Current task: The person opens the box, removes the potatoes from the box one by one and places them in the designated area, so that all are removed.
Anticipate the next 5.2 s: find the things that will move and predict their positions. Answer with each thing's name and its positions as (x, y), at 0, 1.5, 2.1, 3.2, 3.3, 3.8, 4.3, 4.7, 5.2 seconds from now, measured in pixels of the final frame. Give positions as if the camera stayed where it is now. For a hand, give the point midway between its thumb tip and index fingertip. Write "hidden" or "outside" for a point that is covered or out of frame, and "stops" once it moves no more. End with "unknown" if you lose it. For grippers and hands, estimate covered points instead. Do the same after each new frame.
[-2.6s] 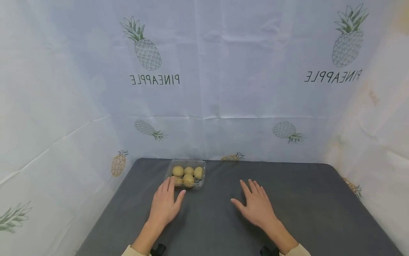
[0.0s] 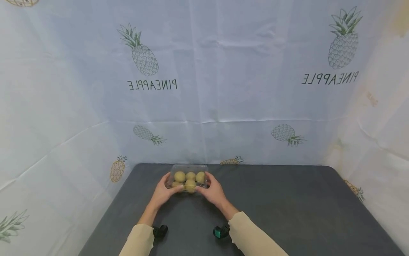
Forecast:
clear plastic clamshell box: (189, 178) (208, 180) (216, 182) (232, 182) stops
oval yellow potato: (190, 186) (209, 187) (218, 189) (235, 189) stops
elongated yellow potato: (178, 186) (196, 187) (205, 189) (222, 190) stops
round yellow potato: (180, 176) (197, 178) (205, 179) (221, 180) stops
left hand: (174, 180) (193, 182) (202, 184) (218, 184) stops
right hand: (201, 181) (221, 183) (231, 185) (250, 185) (251, 185) (253, 187) (250, 188) stops

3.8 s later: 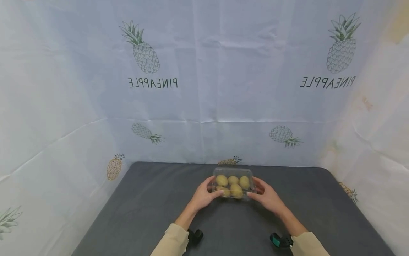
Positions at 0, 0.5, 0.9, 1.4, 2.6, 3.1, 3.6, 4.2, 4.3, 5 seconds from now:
right hand: (251, 187) (247, 188) (244, 189) (244, 188) (244, 185) (245, 183) (252, 176) (254, 167) (254, 166) (252, 160)

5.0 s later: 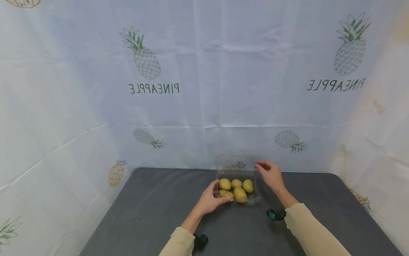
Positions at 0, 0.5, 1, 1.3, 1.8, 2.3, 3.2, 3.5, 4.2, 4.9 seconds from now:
oval yellow potato: (240, 194) (240, 194) (240, 194) (240, 194) (240, 194) (240, 194) (239, 194) (239, 193) (241, 191) (255, 187)
right hand: (257, 165) (257, 166) (258, 170) (258, 170) (247, 177) (241, 189) (236, 195) (236, 194) (239, 191) (253, 187)

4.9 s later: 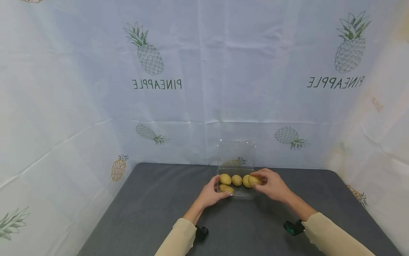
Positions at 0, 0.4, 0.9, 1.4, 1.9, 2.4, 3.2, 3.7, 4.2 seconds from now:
oval yellow potato: (255, 181) (260, 177) (265, 174) (265, 179) stops
right hand: (253, 182) (259, 178) (265, 175) (264, 180) (264, 181) (265, 179) (252, 178) (238, 182) (228, 186)

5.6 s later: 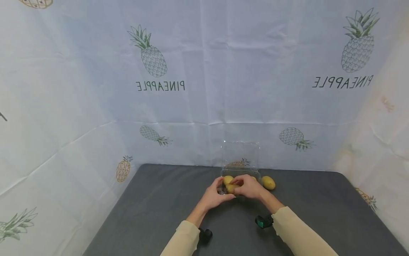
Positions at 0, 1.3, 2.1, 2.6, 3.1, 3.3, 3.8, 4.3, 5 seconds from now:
elongated yellow potato: (233, 188) (253, 185) (270, 181) (280, 179) (282, 179) (281, 180) stops
right hand: (232, 189) (252, 185) (272, 181) (281, 180) (282, 180) (281, 181) (281, 183) (283, 181) (272, 177)

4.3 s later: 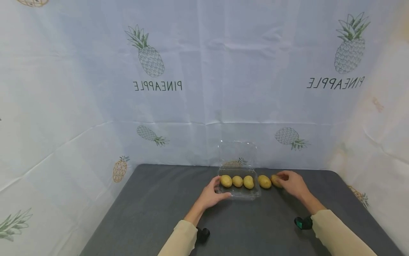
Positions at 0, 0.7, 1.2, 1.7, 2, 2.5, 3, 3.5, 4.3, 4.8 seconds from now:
right hand: (279, 180) (268, 176) (259, 175) (247, 175) (239, 176) (230, 178) (226, 180) (225, 183) (224, 184) (228, 180)

